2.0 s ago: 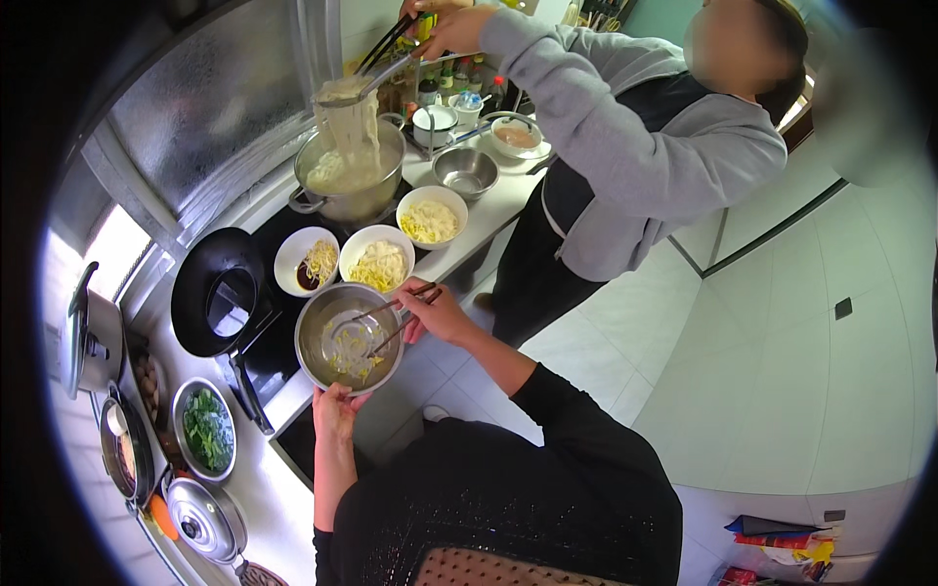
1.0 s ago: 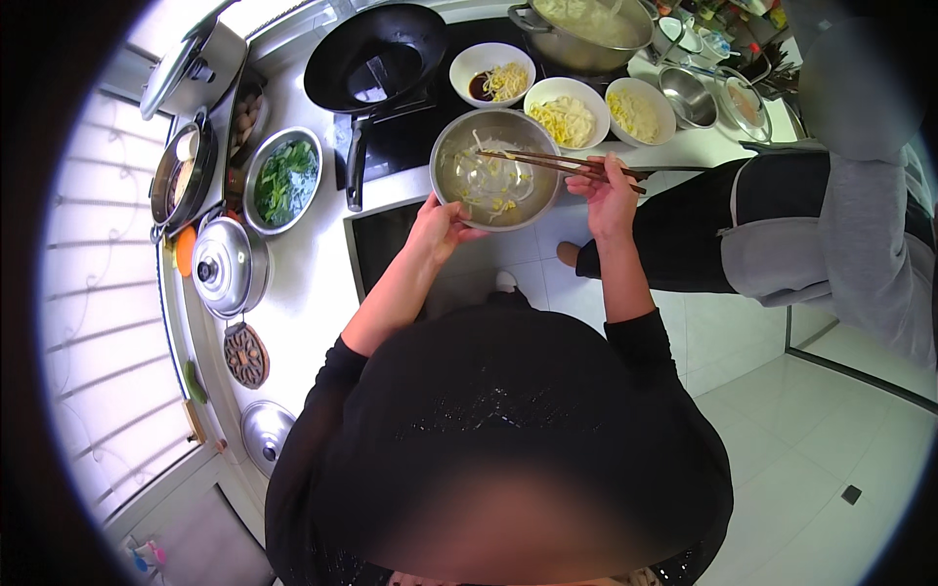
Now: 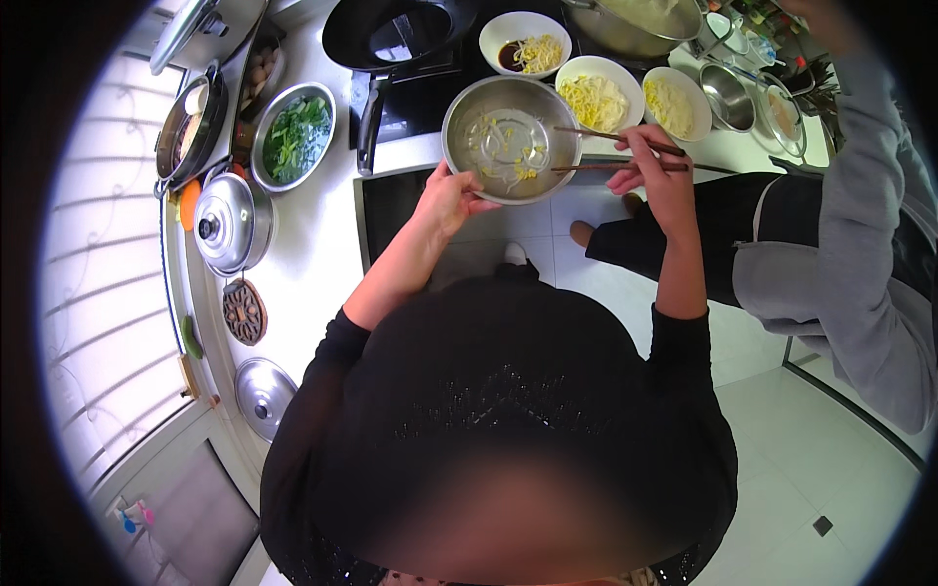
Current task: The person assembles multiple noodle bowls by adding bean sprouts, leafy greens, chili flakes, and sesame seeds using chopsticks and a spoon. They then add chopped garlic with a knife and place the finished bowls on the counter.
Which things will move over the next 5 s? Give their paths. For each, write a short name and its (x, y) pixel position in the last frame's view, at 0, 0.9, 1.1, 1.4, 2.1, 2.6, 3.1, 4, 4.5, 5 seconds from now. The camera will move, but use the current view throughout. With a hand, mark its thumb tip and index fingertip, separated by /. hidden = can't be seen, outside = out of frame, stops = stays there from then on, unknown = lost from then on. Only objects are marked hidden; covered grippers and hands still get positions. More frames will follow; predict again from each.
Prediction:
small steel bowl: (511, 139) (508, 156) (508, 155) (510, 149) (511, 150) (515, 159) (513, 158) (523, 136) (513, 143) (508, 156)
pair of brown wooden chopsticks: (621, 152) (556, 164) (591, 154) (693, 136) (608, 167) (555, 174) (554, 170) (703, 134) (613, 166) (564, 184)
left hand: (476, 181)/(472, 153) (468, 195)/(468, 165) (467, 192)/(469, 168) (471, 192)/(473, 164) (474, 192)/(470, 159) (476, 201)/(474, 167) (475, 198)/(472, 167) (486, 174)/(480, 147) (476, 185)/(470, 153) (471, 200)/(469, 166)
right hand: (635, 137)/(621, 139) (610, 148)/(585, 155) (649, 158)/(625, 157) (727, 159)/(712, 152) (623, 150)/(610, 151) (595, 154)/(576, 162) (608, 152)/(585, 160) (730, 138)/(717, 135) (634, 148)/(622, 152) (603, 161)/(583, 172)

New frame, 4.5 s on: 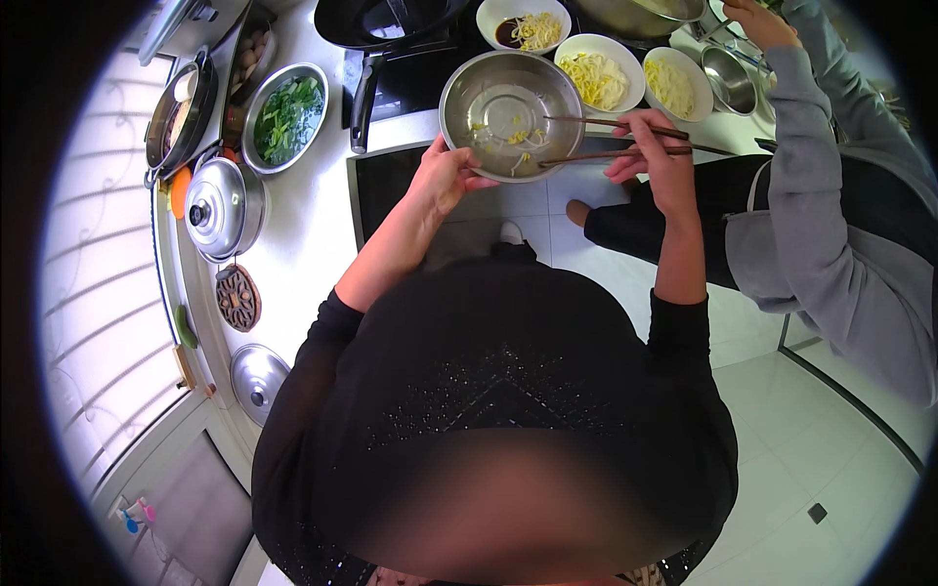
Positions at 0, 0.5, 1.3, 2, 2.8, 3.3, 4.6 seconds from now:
small steel bowl: (511, 116) (507, 128) (500, 123) (493, 124) (480, 142) (473, 137) (454, 130)
pair of brown wooden chopsticks: (616, 139) (565, 157) (652, 104) (584, 150) (523, 157) (537, 139) (514, 138)
left hand: (474, 158)/(468, 126) (469, 173)/(466, 139) (461, 165)/(459, 140) (457, 169)/(453, 140) (448, 190)/(443, 157) (441, 185)/(437, 155) (428, 182)/(421, 152)
right hand: (638, 122)/(624, 125) (605, 134)/(585, 145) (709, 127)/(688, 121) (615, 136)/(600, 139) (572, 136)/(551, 144) (598, 128)/(573, 131) (541, 116)/(527, 123)

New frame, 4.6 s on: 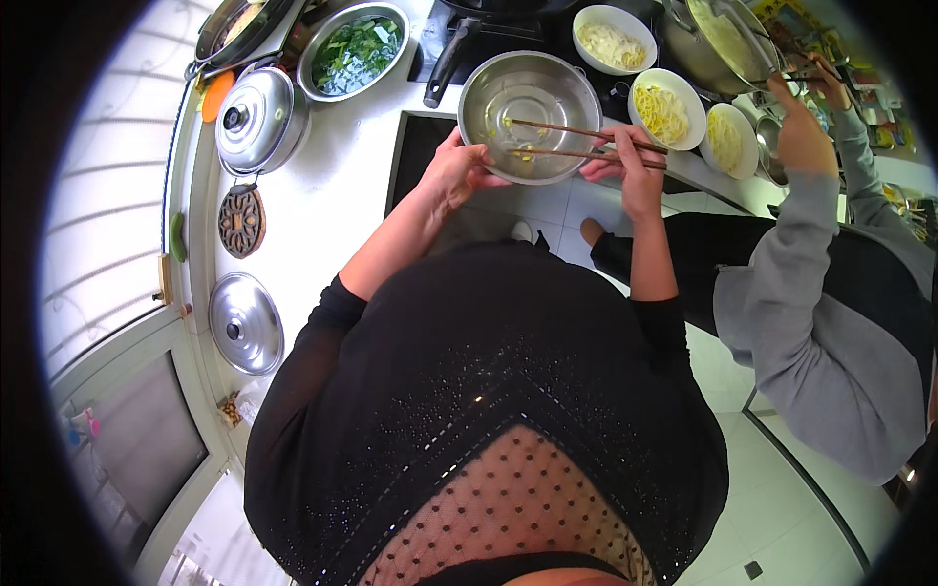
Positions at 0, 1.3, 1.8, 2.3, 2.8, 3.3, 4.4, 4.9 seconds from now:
small steel bowl: (529, 117) (495, 141) (487, 136) (482, 130) (465, 140) (373, 165) (320, 160) (313, 158)
pair of brown wooden chopsticks: (589, 144) (565, 153) (567, 144) (555, 136) (654, 48) (563, 10) (360, 16) (370, 13)
left hand: (489, 158)/(488, 127) (467, 189)/(458, 158) (464, 186)/(453, 156) (457, 177)/(447, 147) (443, 189)/(433, 161) (370, 214)/(357, 199) (325, 203)/(319, 193) (294, 217)/(296, 223)
right hand: (622, 132)/(605, 134) (593, 127)/(580, 137) (600, 123)/(585, 130) (597, 112)/(577, 120) (693, 57)/(675, 54) (615, 14)/(591, 10) (351, 1)/(354, 11) outside/(374, 5)

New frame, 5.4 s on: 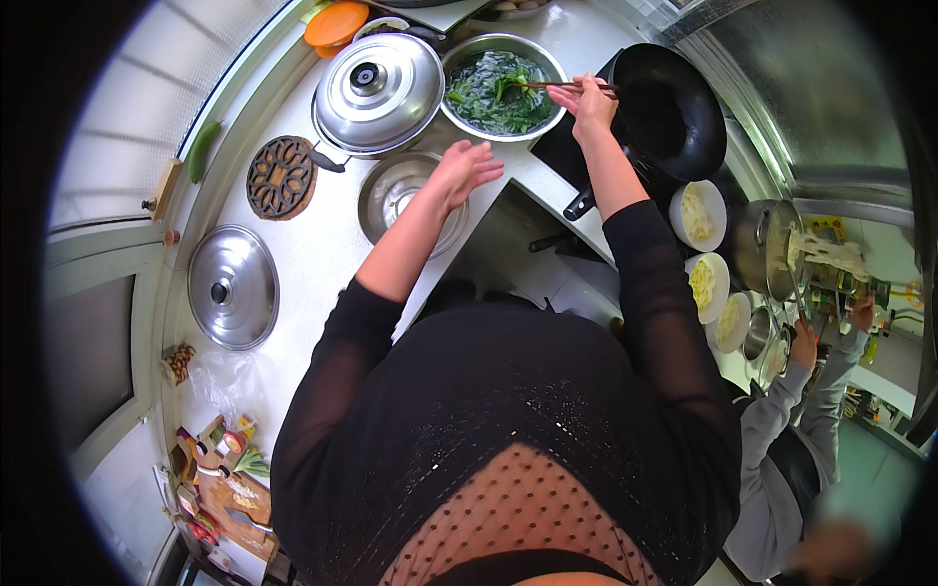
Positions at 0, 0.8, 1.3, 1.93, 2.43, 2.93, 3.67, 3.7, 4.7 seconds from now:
pair of brown wooden chopsticks: (563, 86) (567, 126) (559, 207) (623, 286) (628, 299) (641, 306) (648, 308) (648, 308) (663, 309)
large steel bowl of leafy greens: (501, 88) (505, 112) (532, 159) (557, 229) (594, 263) (607, 275) (610, 267) (611, 266) (609, 253)
clump of leafy greens: hidden hidden hidden hidden hidden (594, 268) (602, 259) (603, 259) (620, 252)
left hand: (486, 143)/(472, 143) (490, 156)/(488, 148) (494, 199)/(497, 200) (510, 263)/(513, 249) (544, 288)/(549, 266) (555, 292)/(562, 270) (557, 284)/(565, 263) (557, 284)/(566, 263) (555, 273)/(564, 252)
right hand: (590, 71)/(576, 80) (575, 110)/(566, 110) (545, 192)/(548, 195) (636, 285)/(628, 276) (652, 295)/(633, 291) (673, 314)/(652, 305) (679, 319)/(660, 310) (680, 319)/(661, 310) (690, 319)/(671, 308)

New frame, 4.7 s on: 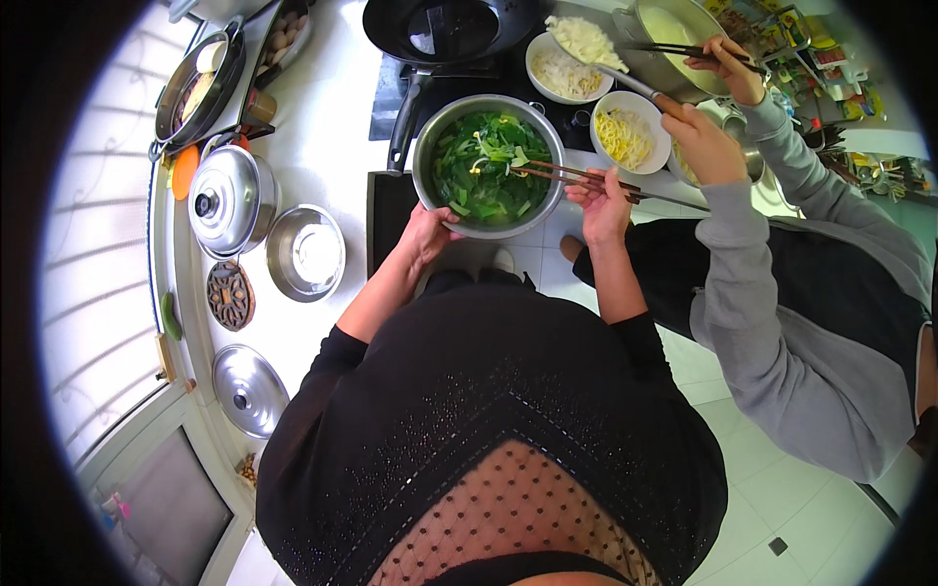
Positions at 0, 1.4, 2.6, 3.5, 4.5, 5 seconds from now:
pair of brown wooden chopsticks: (580, 179) (630, 139) (616, 91) (579, 168) (592, 184) (611, 197)
large steel bowl of leafy greens: (488, 166) (490, 159) (491, 158) (491, 157) (505, 174) (518, 178)
clump of leafy greens: (500, 157) (558, 97) (584, 79) stops
clump of leafy greens: hidden hidden hidden hidden (529, 156) (548, 161)
left hand: (453, 218)/(453, 194) (456, 209)/(459, 191) (460, 207)/(463, 188) (461, 203)/(460, 184) (465, 221)/(468, 197) (474, 223)/(479, 200)
right hand: (618, 169)/(590, 171) (670, 145)/(643, 138) (619, 76)/(614, 83) (595, 151)/(581, 153) (633, 179)/(604, 179) (645, 195)/(619, 191)

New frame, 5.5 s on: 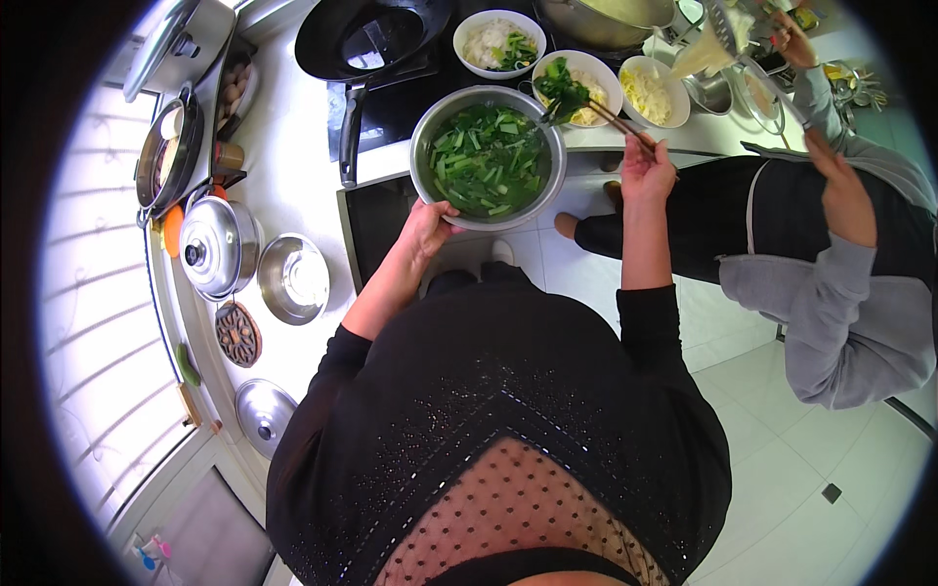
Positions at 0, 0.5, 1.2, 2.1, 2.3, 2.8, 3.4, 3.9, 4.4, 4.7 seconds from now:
pair of brown wooden chopsticks: (627, 130) (628, 125) (619, 110) (628, 116) (638, 109) (628, 112) (593, 174) (561, 171) (531, 166) (539, 170)
clump of leafy greens: (561, 91) (572, 94) (569, 96) (576, 96) (579, 94) (588, 99) stops
right hand: (667, 142)/(643, 135) (642, 115)/(629, 118) (616, 98)/(608, 102) (633, 106)/(624, 106) (644, 102)/(634, 102) (628, 106)/(624, 108) (603, 164)/(593, 162) (571, 158)/(559, 156) (546, 150)/(533, 154) (569, 151)/(550, 158)

